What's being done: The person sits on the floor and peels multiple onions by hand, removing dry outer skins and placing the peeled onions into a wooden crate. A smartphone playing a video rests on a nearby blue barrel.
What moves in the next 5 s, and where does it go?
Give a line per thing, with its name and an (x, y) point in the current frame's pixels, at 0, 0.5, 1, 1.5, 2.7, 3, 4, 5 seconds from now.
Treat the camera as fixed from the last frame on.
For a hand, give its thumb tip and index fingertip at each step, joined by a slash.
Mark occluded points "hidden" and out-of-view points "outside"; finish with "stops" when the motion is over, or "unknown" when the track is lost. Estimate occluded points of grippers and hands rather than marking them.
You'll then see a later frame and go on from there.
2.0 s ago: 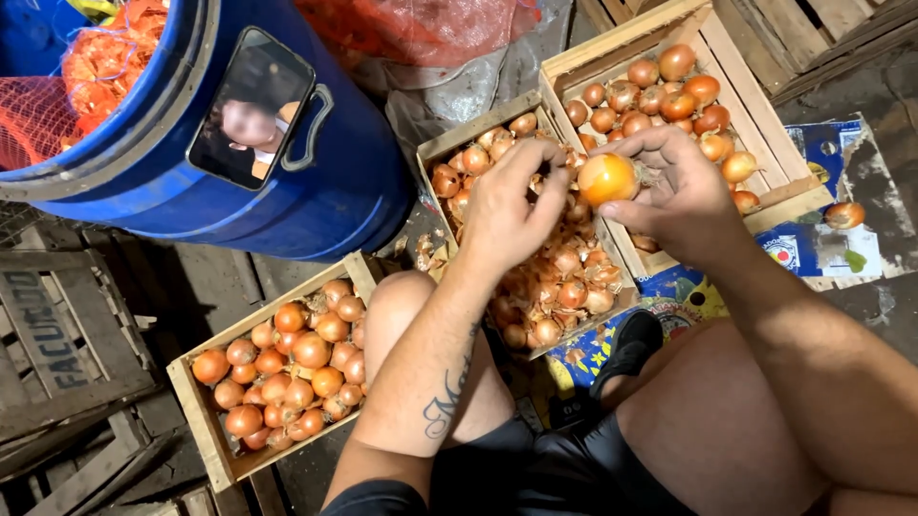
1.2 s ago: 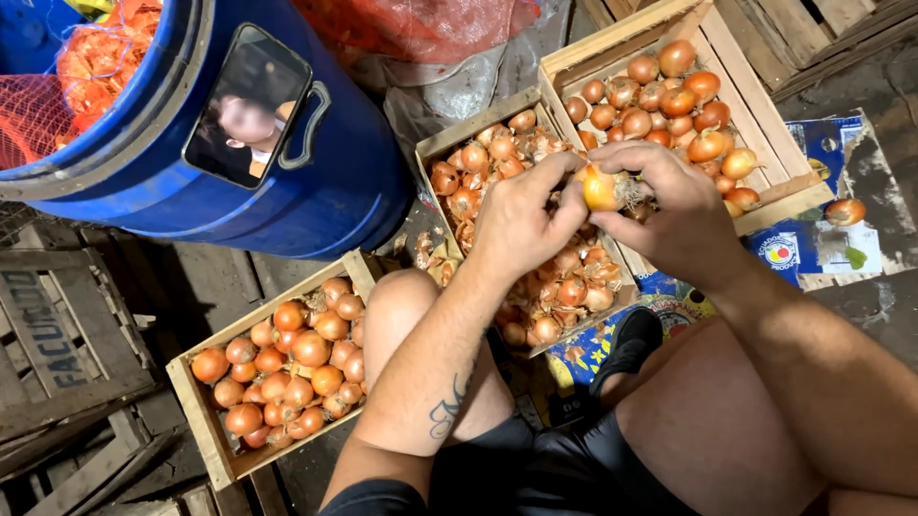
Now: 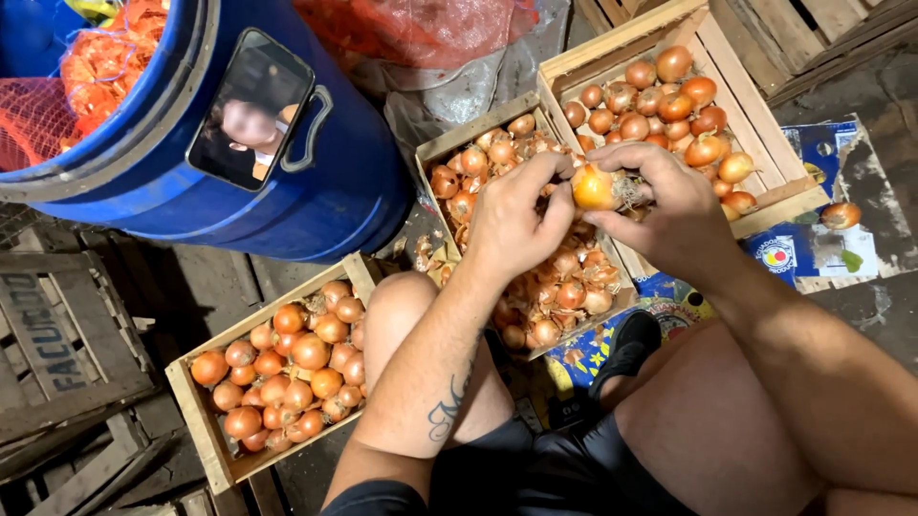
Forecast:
orange onion with rough root end: (597, 186) (593, 188) (619, 179) (612, 196) (618, 179) (618, 181) (612, 197) (661, 195)
left hand: (565, 190)/(570, 182) (560, 189)/(554, 188) (571, 180)/(575, 171) (573, 187)/(590, 176) (592, 190)/(600, 158) (588, 192)/(600, 155) (576, 192)/(597, 166) (556, 158)/(564, 135)
right hand: (586, 214)/(602, 166) (585, 216)/(600, 168) (620, 201)/(621, 139) (643, 196)/(599, 160) (611, 214)/(625, 145) (599, 218)/(627, 146) (590, 227)/(629, 160) (640, 218)/(639, 188)

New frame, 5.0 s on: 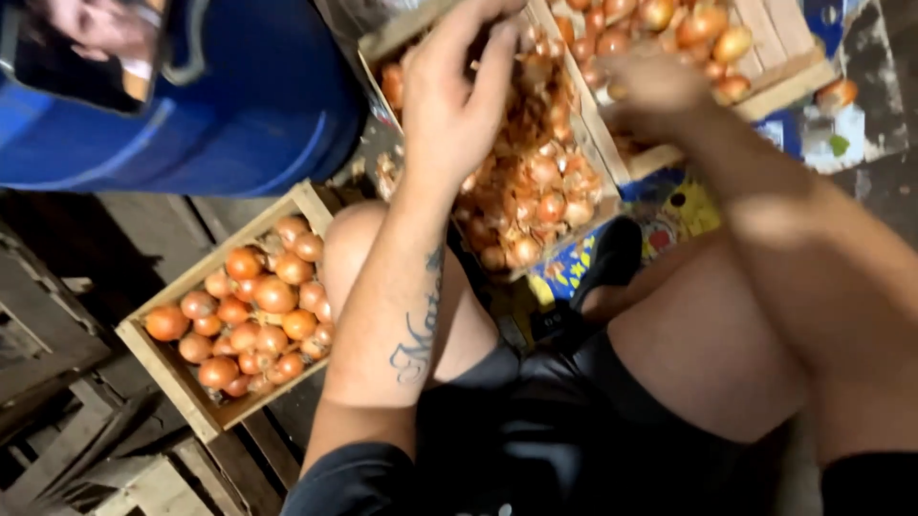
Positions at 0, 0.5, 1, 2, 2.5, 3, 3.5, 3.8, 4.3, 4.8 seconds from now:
orange onion with rough root end: (638, 86) (660, 83) stops
deep orange onion: hidden hidden (523, 142) (554, 82) (544, 83) (543, 104) (556, 113) (624, 110) hidden hidden
left hand: (507, 40)/(513, 4) (517, 103)/(527, 68) (525, 171)/(513, 130) (519, 50)/(511, 55) (523, 65)/(520, 27) (519, 68)/(519, 32) (479, 51)/(477, 33) (476, 59)/(466, 31) (499, 88)/(476, 24) (504, 101)/(480, 48)
right hand: (613, 117)/(611, 81) (544, 217)/(547, 190) (534, 134)/(541, 134) (540, 120)/(529, 39) (559, 90)/(542, 40) (563, 133)/(537, 31) (566, 158)/(529, 25) (619, 120)/(572, 59) outside (513, 258)/(505, 239)

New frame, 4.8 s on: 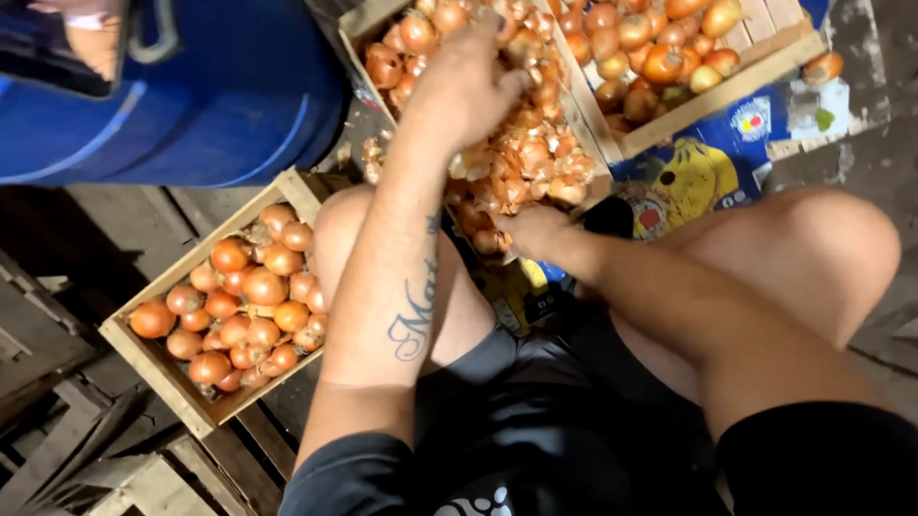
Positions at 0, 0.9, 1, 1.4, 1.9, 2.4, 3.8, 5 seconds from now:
small pale yellow onion: hidden (557, 105) (558, 102) (551, 61) (538, 60) (542, 75) (572, 44) (579, 35)
left hand: (512, 77)/(488, 22) (547, 83)/(543, 75) (557, 104)/(548, 65) (551, 79)/(545, 28) (549, 67)/(530, 27) (538, 78)/(535, 43) (534, 64)/(549, 5) (573, 66)/(562, 16)
right hand: (515, 244)/(507, 224) (561, 58)/(559, 87) (558, 68)/(561, 86) (591, 34)/(557, 31) (575, 67)/(574, 38) (587, 53)/(587, 46) (568, 84)/(579, 17) (593, 38)/(579, 19)

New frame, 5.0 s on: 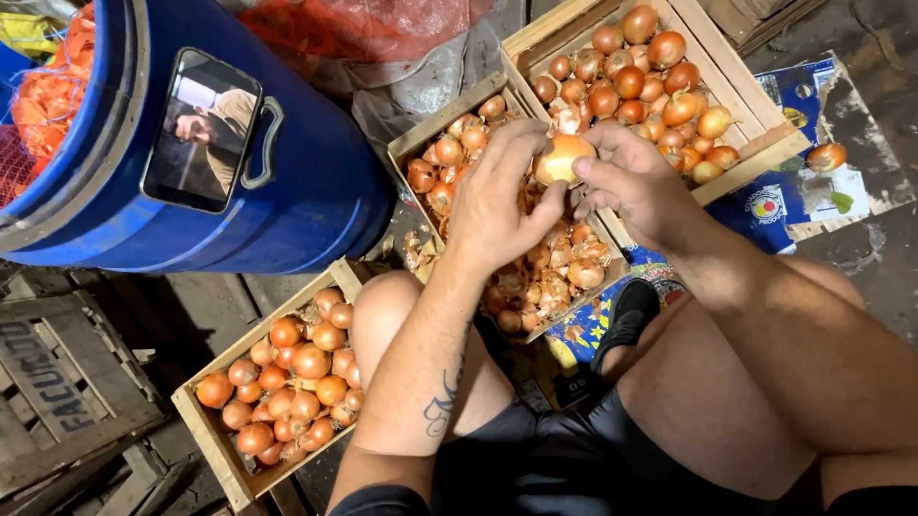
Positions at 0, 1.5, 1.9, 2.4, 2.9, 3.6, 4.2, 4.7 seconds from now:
small pale yellow onion: (565, 161) (584, 169) (586, 152) (582, 162) (615, 159) hidden hidden (649, 119)
left hand: (561, 184)/(548, 151) (547, 167)/(545, 168) (556, 173)/(546, 173) (538, 168)/(526, 171) (508, 162)/(490, 153) (576, 283)/(576, 269) (579, 273)/(563, 245) (512, 212)/(513, 167)
right hand: (577, 161)/(568, 146) (568, 186)/(576, 136) (581, 176)/(589, 119) (578, 174)/(592, 128) (610, 176)/(601, 135) (597, 179)/(609, 144) (580, 173)/(580, 138) (524, 224)/(512, 147)

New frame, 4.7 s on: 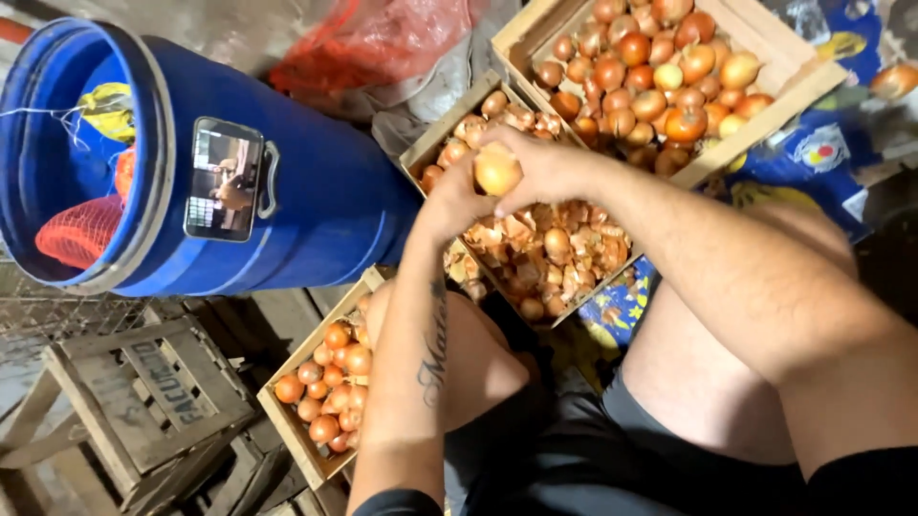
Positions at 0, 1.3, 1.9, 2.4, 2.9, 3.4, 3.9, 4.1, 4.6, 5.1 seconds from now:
large golden yellow onion: (496, 171) (509, 167) (491, 152) (500, 163) (491, 166) (482, 146) (488, 160) (492, 161) (501, 167) (487, 169)
left hand: (499, 209)/(496, 164) (522, 177)/(498, 141) (453, 163)/(461, 129) (458, 162)/(477, 136) (451, 154)/(474, 137) (444, 156)/(447, 120) (466, 164)/(453, 137) (478, 167)/(458, 135) (484, 185)/(468, 136) (458, 174)/(456, 125)
right hand: (503, 222)/(485, 148) (488, 151)/(477, 146) (520, 199)/(512, 141) (495, 196)/(486, 159) (506, 175)/(503, 178) (503, 211)/(492, 137) (505, 173)/(491, 145) (504, 160)/(497, 149) (542, 136)/(549, 136) (544, 179)/(529, 157)

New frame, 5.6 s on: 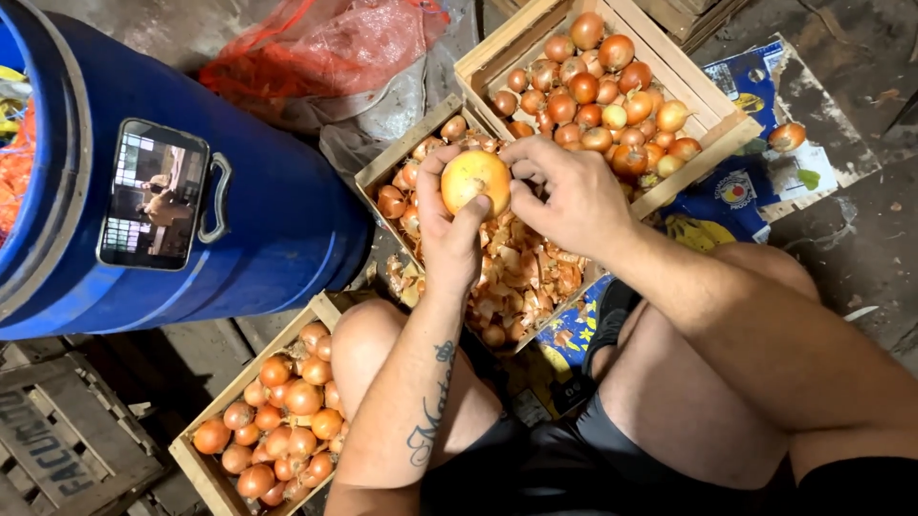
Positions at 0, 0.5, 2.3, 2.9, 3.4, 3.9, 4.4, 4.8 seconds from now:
large golden yellow onion: (475, 183) (484, 185) hidden (511, 105) stops
small tan onion: hidden hidden hidden hidden (500, 212) (529, 168) (510, 190) (488, 183)
left hand: (480, 200)/(451, 151) (505, 202)/(464, 149) (483, 249)/(478, 252) (534, 290)/(531, 285) (472, 187)/(489, 195) (500, 188)/(501, 161) (515, 206)/(505, 189) (459, 170)/(499, 174)
right hand: (516, 188)/(500, 162) (528, 172)/(514, 161) (534, 143)/(513, 152) (515, 200)/(516, 166) (507, 239)/(484, 180) (541, 125)/(529, 151) (516, 155)/(512, 170) (516, 220)/(488, 166)

